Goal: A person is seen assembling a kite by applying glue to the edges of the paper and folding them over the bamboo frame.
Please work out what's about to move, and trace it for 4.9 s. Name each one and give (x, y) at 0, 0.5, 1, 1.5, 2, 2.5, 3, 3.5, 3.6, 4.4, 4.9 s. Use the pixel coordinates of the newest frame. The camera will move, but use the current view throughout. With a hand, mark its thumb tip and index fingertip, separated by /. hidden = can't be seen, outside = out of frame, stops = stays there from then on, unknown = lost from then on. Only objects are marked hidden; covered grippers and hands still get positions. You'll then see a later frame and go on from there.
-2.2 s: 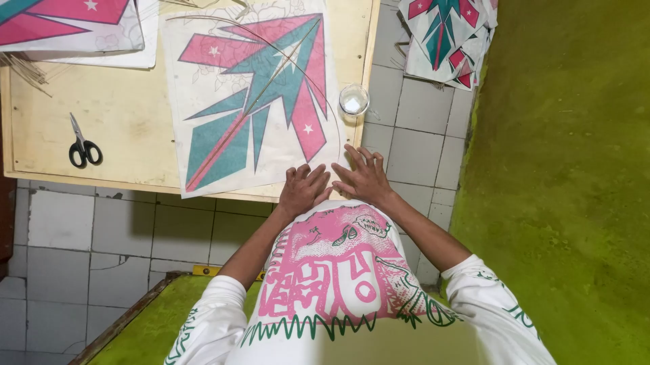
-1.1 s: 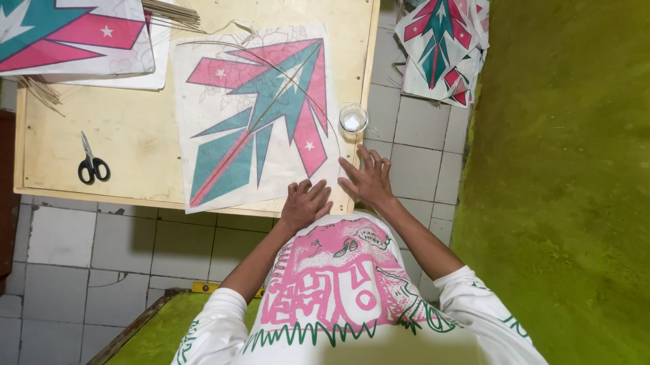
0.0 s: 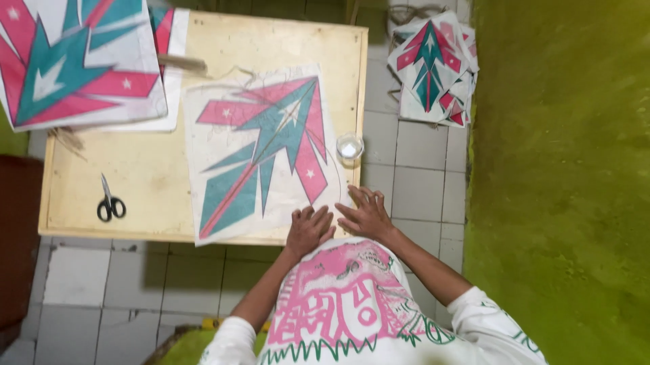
left hand: (333, 226)/(332, 214) (334, 226)/(332, 213) (334, 227)/(332, 213) (336, 226)/(332, 214) (335, 227)/(333, 214) (335, 227)/(332, 214) (335, 227)/(332, 214) (335, 227)/(332, 214) (335, 227)/(332, 214) (342, 211)/(338, 206) (342, 204)/(335, 205)
right hand: (339, 221)/(334, 204) (339, 215)/(336, 199) (338, 220)/(335, 205) (347, 219)/(345, 204) (341, 218)/(337, 202) (341, 218)/(337, 202) (343, 203)/(340, 188) (342, 212)/(343, 200) (341, 214)/(342, 202) (346, 214)/(346, 208) (347, 212)/(346, 206)

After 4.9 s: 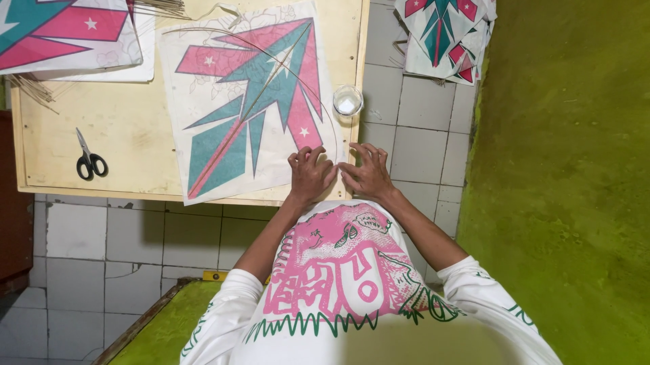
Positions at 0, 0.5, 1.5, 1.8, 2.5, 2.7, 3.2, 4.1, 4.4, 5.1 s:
left hand: (336, 165)/(329, 165) (336, 166)/(330, 166) (334, 165)/(332, 158) (333, 165)/(332, 158) (333, 164)/(332, 156) stops
right hand: (342, 173)/(341, 167) (342, 175)/(340, 166) (339, 178)/(336, 160) (339, 177)/(334, 158) (340, 178)/(339, 160) (337, 178)/(335, 156) (339, 176)/(336, 161) (337, 158)/(342, 147) (344, 158)/(361, 135) (340, 151)/(363, 129)

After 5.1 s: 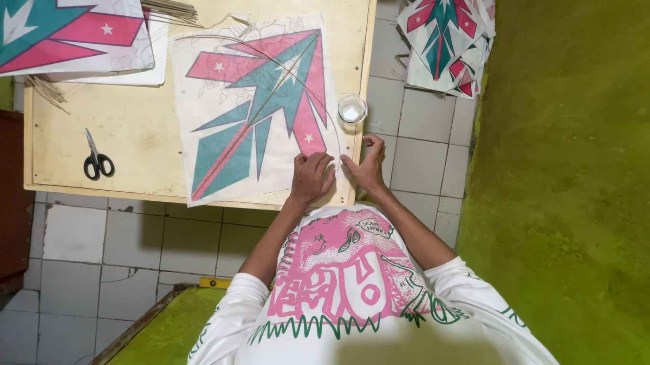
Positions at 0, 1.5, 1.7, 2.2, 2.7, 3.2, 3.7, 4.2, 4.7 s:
pink and teal paper kite with bamboo frame: (257, 113) (246, 118) (243, 114) (243, 121) (243, 115) (238, 121) (234, 121) (220, 130) (163, 138)
left hand: (334, 168)/(334, 158) (187, 190)/(172, 179) (191, 188)/(168, 168) (182, 207)/(171, 196) (193, 208)/(193, 208) (187, 211)/(188, 210) (187, 202)/(188, 201) (164, 208)/(165, 196) (99, 213)/(94, 191)
right hand: (342, 158)/(365, 137) (318, 177)/(347, 160) (262, 185)/(270, 164) (219, 186)/(205, 168) (216, 190)/(203, 173) (214, 195)/(198, 173) (208, 197)/(190, 176) (221, 143)/(231, 122) (214, 118)/(235, 106)

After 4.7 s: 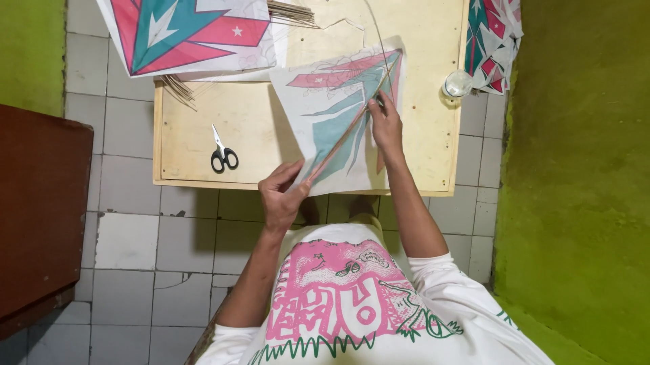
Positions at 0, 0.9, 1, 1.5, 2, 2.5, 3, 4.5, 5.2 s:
pink and teal paper kite with bamboo frame: (343, 117) (332, 110) (327, 115) (302, 113) (290, 126) (286, 129) (287, 119) (285, 102) (300, 111)
left hand: (313, 182)/(307, 162) (377, 243)/(384, 236) (370, 245)/(377, 237) (314, 223)/(334, 210) (278, 237)/(286, 214) (269, 225)/(264, 222) (275, 231)/(251, 221) (217, 224)/(185, 223) (207, 212)/(184, 214)
right hand: (372, 100)/(381, 90) (394, 100)/(369, 93) (388, 109)/(362, 103) (397, 155)/(371, 147) (420, 139)/(426, 135) (363, 93)/(363, 87) (361, 75)/(361, 71) (409, 38)/(421, 12) (456, 40)/(458, 32)

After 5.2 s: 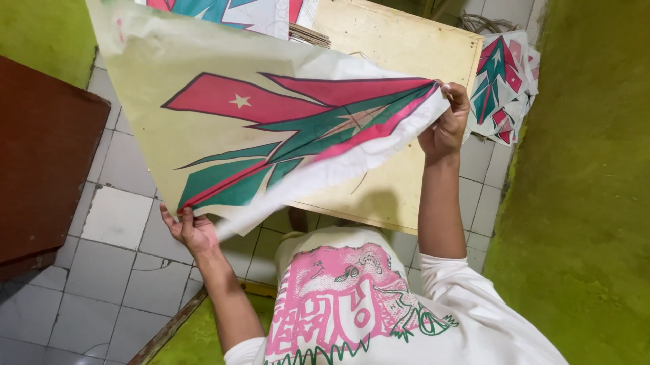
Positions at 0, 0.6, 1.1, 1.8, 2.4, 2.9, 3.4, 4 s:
pink and teal paper kite with bamboo frame: (289, 132) (307, 130) (314, 129) (325, 134) (322, 135) (322, 135) (322, 134) (315, 152)
left hand: (186, 207)/(164, 206) (202, 185)/(180, 179) (225, 189)/(215, 188) (250, 195)/(235, 191) (249, 196)/(235, 194) (255, 197)/(237, 196) (256, 201)/(235, 198) (247, 224)/(226, 216)
right hand: (444, 96)/(446, 89) (419, 90)/(420, 81) (401, 82)/(415, 69) (301, 197)/(296, 176) (265, 202)/(264, 173) (263, 208)/(261, 180) (273, 200)/(273, 172) (328, 148)/(336, 123)

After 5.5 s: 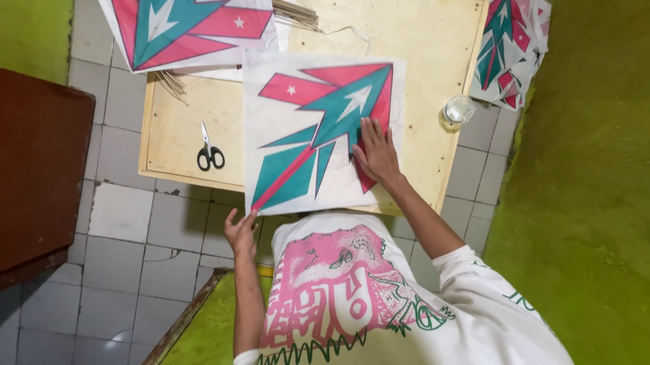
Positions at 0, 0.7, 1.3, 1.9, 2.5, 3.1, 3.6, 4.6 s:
pink and teal paper kite with bamboo frame: (323, 136) (345, 138) (347, 138) (365, 144) (365, 135) (364, 136) (363, 139) (359, 141)
small clear glue cup: (457, 111) (457, 111) (457, 111) (457, 111) (457, 111) (457, 111) (457, 111) (455, 193)
left hand: (257, 210)/(234, 210) (290, 225)/(274, 208) (344, 176)/(347, 161) (332, 109)/(315, 86) (436, 200)/(445, 176) (432, 204)/(436, 190) (429, 206)/(440, 190) (298, 214)/(291, 212)
right hand: (352, 146)/(360, 121) (392, 157)/(412, 141) (394, 163)/(415, 147) (414, 202)/(427, 177) (449, 206)/(462, 183) (445, 194)/(449, 179) (460, 177)/(465, 163) (434, 197)/(485, 191)

